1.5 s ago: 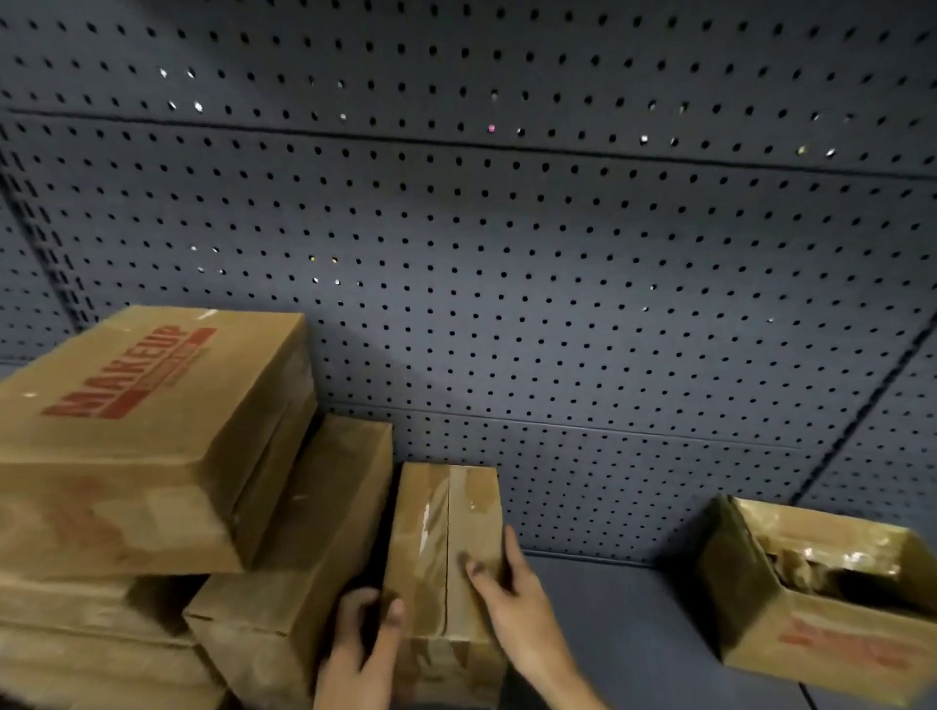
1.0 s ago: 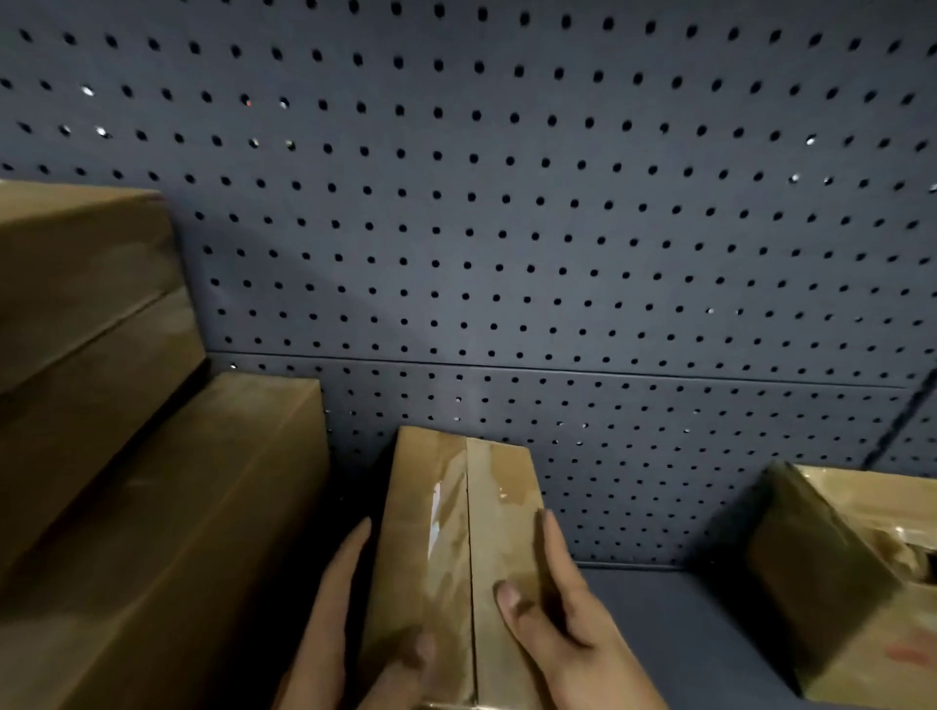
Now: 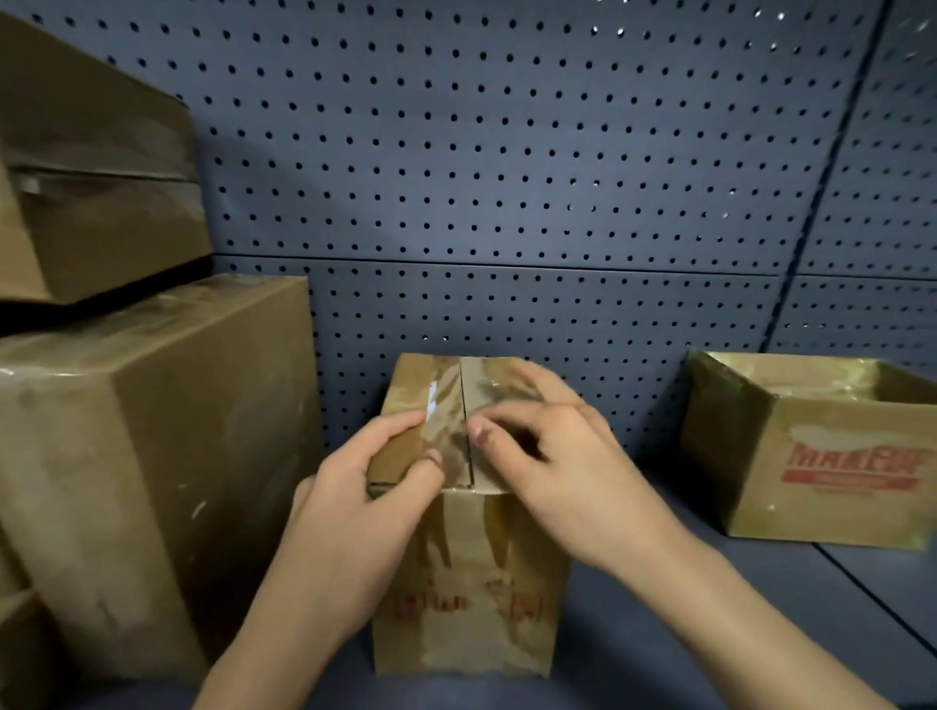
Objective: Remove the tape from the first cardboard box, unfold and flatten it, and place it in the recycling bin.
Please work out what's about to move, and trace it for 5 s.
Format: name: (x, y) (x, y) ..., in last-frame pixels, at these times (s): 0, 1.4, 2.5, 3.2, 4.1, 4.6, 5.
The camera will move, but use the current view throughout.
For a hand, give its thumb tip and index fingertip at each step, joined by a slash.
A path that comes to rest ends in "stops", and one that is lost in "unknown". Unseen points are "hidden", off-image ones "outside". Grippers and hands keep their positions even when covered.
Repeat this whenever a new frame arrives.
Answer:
small brown cardboard box with red MAKEUP print: (468, 515) (461, 511) (452, 483) (452, 483) (444, 484) stops
left hand: (440, 449)/(439, 389) (420, 460)/(434, 403) (430, 460)/(423, 395) (435, 458)/(421, 398) (438, 450)/(419, 396) (429, 456)/(417, 401) (431, 451)/(421, 404)
right hand: (470, 421)/(455, 410) (446, 558)/(444, 413) (447, 509)/(474, 422) (494, 506)/(486, 416) (440, 518)/(477, 429) (450, 505)/(478, 429) (442, 514)/(478, 433)

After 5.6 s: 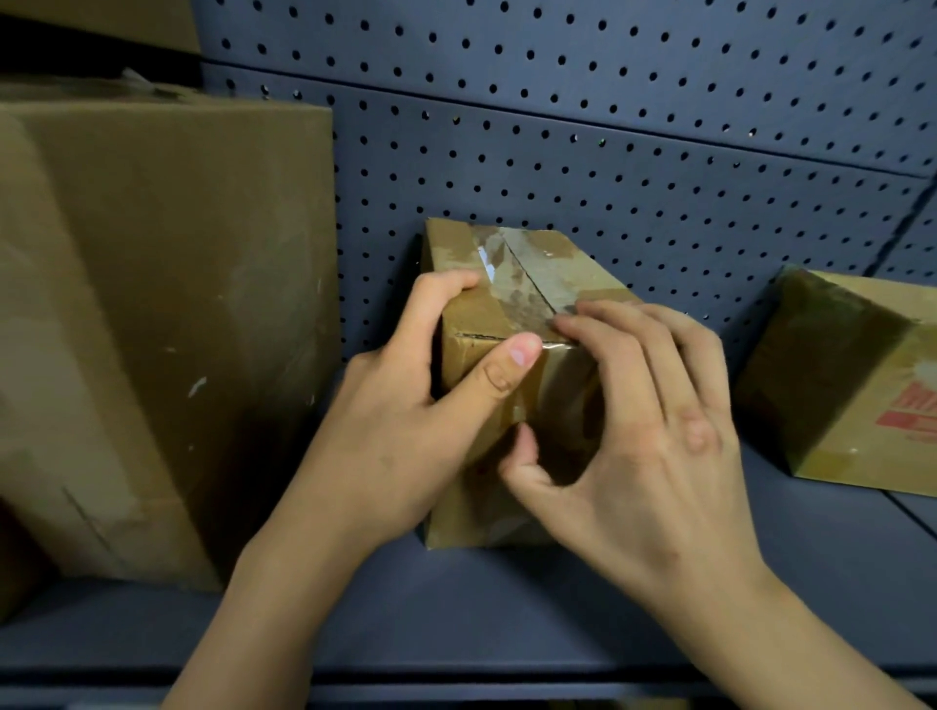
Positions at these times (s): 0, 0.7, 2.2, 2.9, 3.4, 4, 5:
left hand: (541, 325)/(506, 273) (527, 337)/(506, 274) (526, 337)/(501, 272) (531, 340)/(502, 272) (529, 339)/(504, 272) (521, 330)/(493, 275) (472, 309)/(493, 278)
right hand: (530, 414)/(569, 321) (512, 422)/(519, 420) (531, 404)/(539, 409) (516, 419)/(523, 414) (511, 422)/(530, 416) (516, 423)/(546, 426) (553, 408)/(555, 406)

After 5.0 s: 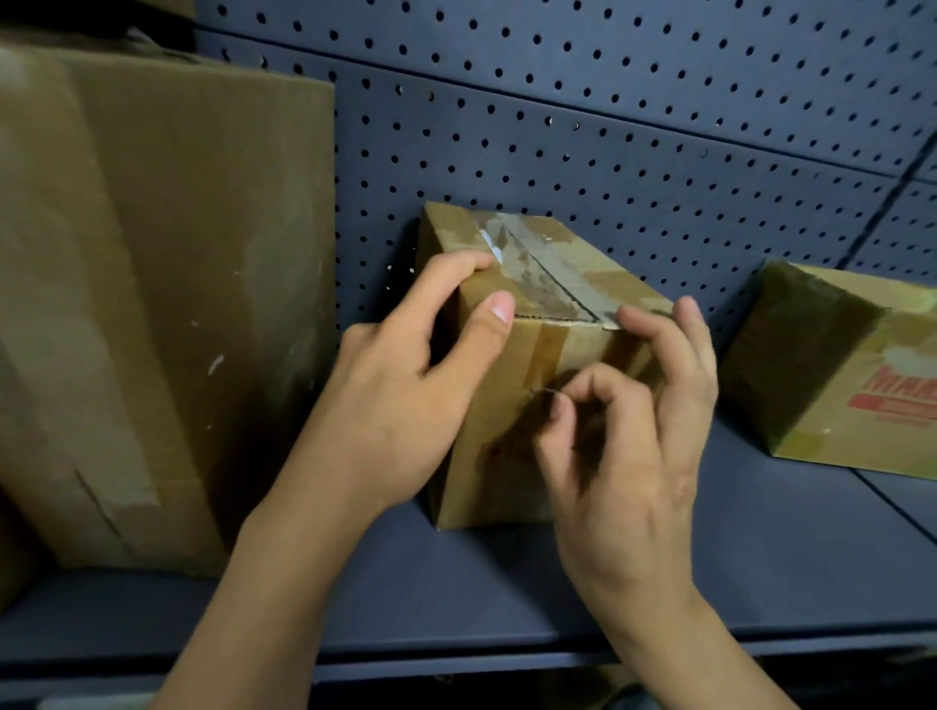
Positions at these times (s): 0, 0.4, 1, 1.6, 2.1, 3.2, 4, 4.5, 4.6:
small brown cardboard box with red MAKEUP print: (539, 366) (542, 366) (540, 367) (551, 368) (562, 373) (556, 365) (560, 360) (543, 367) (541, 369)
left hand: (500, 288)/(513, 260) (492, 289)/(508, 267) (504, 283)/(513, 260) (479, 274)/(496, 240) (495, 274)/(516, 261) (504, 296)/(528, 264) (529, 310)/(540, 271) (511, 284)/(522, 277) (510, 284)/(521, 279)
right hand: (567, 389)/(568, 387) (510, 414)/(556, 375) (614, 358)/(610, 371) (688, 354)/(671, 320) (621, 390)/(636, 389) (625, 371)/(659, 403) (649, 338)/(677, 384) (578, 384)/(640, 392) (567, 385)/(634, 395)

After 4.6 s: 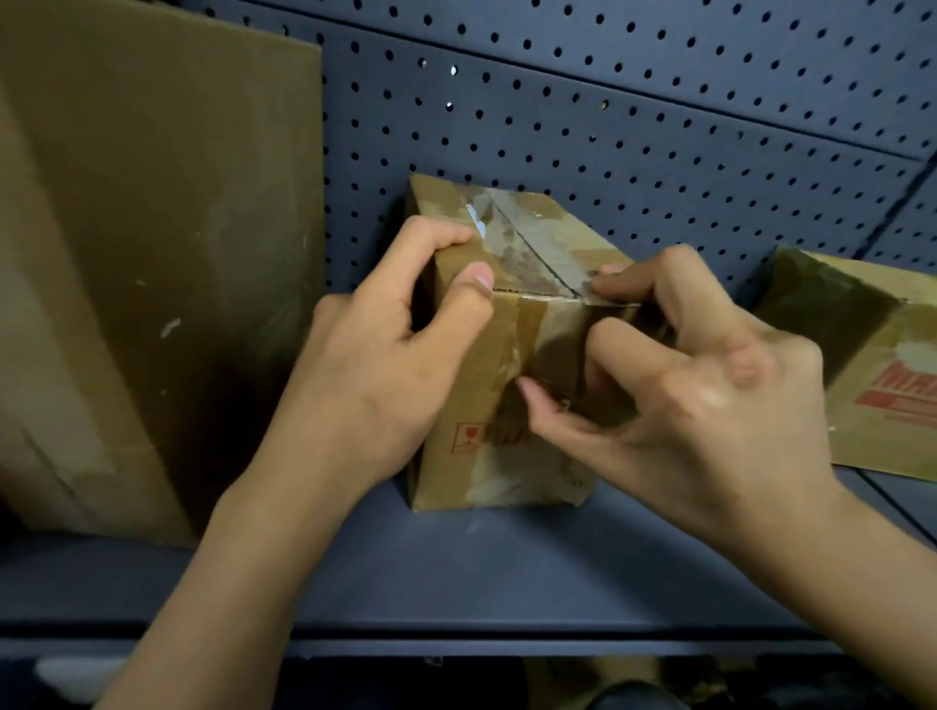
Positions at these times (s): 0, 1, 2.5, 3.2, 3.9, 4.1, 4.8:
small brown cardboard box with red MAKEUP print: (515, 344) (506, 341) (535, 343) (552, 350) (527, 366) (546, 375) (607, 375)
strip of clear packing tape: (533, 249) (537, 253) (543, 238) (604, 220) (532, 234) (561, 229) (634, 212)
left hand: (482, 252)/(498, 249) (473, 262)/(493, 243) (482, 267)/(499, 231) (476, 236)/(503, 235) (660, 266)/(537, 198) (686, 276)/(601, 132) (688, 296)/(565, 206)
right hand: (542, 363)/(615, 376) (575, 338)/(580, 342) (615, 276)/(590, 275) (674, 163)/(682, 224) (577, 145)/(577, 207) (605, 116)/(607, 182) (694, 150)/(690, 131)

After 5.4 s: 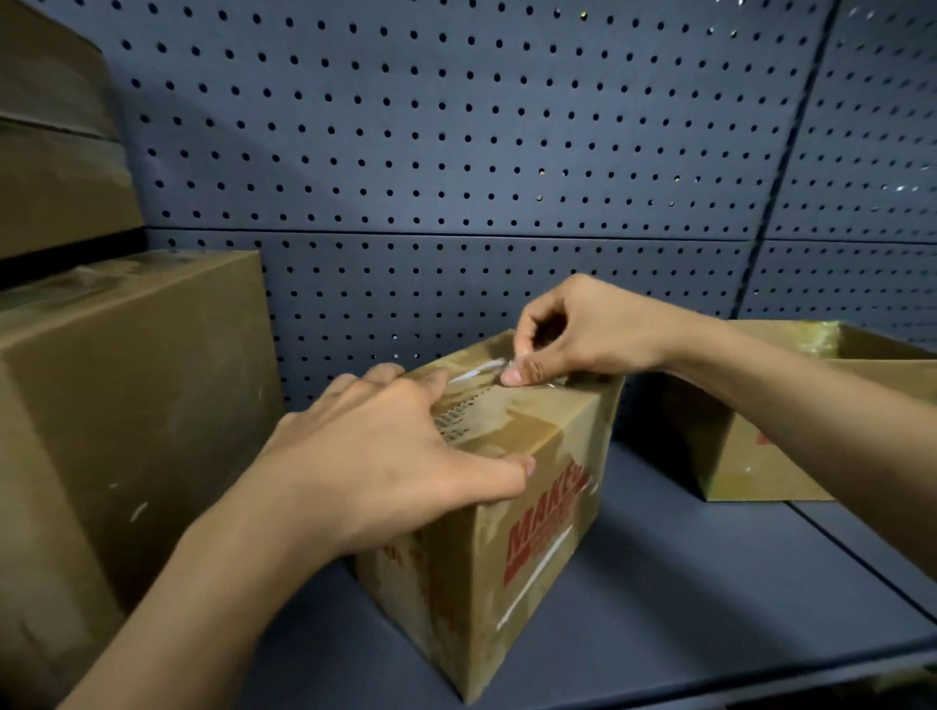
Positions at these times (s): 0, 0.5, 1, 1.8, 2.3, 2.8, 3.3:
small brown cardboard box with red MAKEUP print: (490, 505) (483, 483) (468, 498) (442, 496) (390, 477) (434, 389) (442, 424)
strip of clear packing tape: (536, 372) (580, 318) (560, 345) (571, 355) (606, 382) (608, 437) (627, 474)
left hand: (543, 467)/(458, 354) (481, 478)/(427, 344) (473, 469)/(455, 341) (502, 472)/(475, 343) (391, 443)/(389, 325) (373, 376)/(368, 338) (369, 447)/(386, 417)
right hand: (497, 377)/(523, 363) (574, 309)/(584, 315) (562, 317)/(529, 316) (555, 341)/(586, 325) (624, 350)/(650, 339) (617, 369)/(588, 320) (568, 379)/(546, 319)

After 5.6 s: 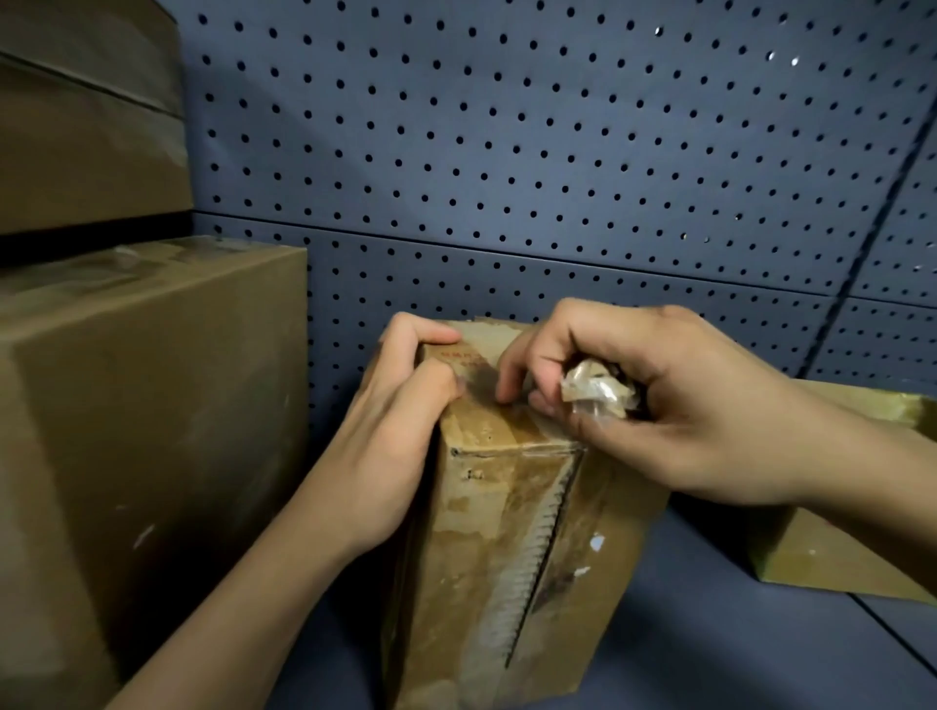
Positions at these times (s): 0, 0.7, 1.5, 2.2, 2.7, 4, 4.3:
small brown cardboard box with red MAKEUP print: (509, 520) (511, 519) (516, 517) (515, 520) (515, 520) (532, 526) (539, 526)
strip of clear packing tape: (597, 389) (587, 390) (621, 374) (613, 367) (633, 381) (630, 611) (627, 641)
left hand: (413, 416)/(430, 374) (447, 379)/(472, 342) (445, 385)/(471, 352) (444, 378)/(468, 350) (435, 377)/(466, 345) (520, 454)/(541, 390) (523, 453)/(546, 396)
right hand: (548, 406)/(545, 402) (542, 404)/(543, 395) (541, 392)/(573, 389) (555, 384)/(576, 389) (550, 419)/(585, 399) (592, 507)/(598, 547) (588, 531)/(597, 581)

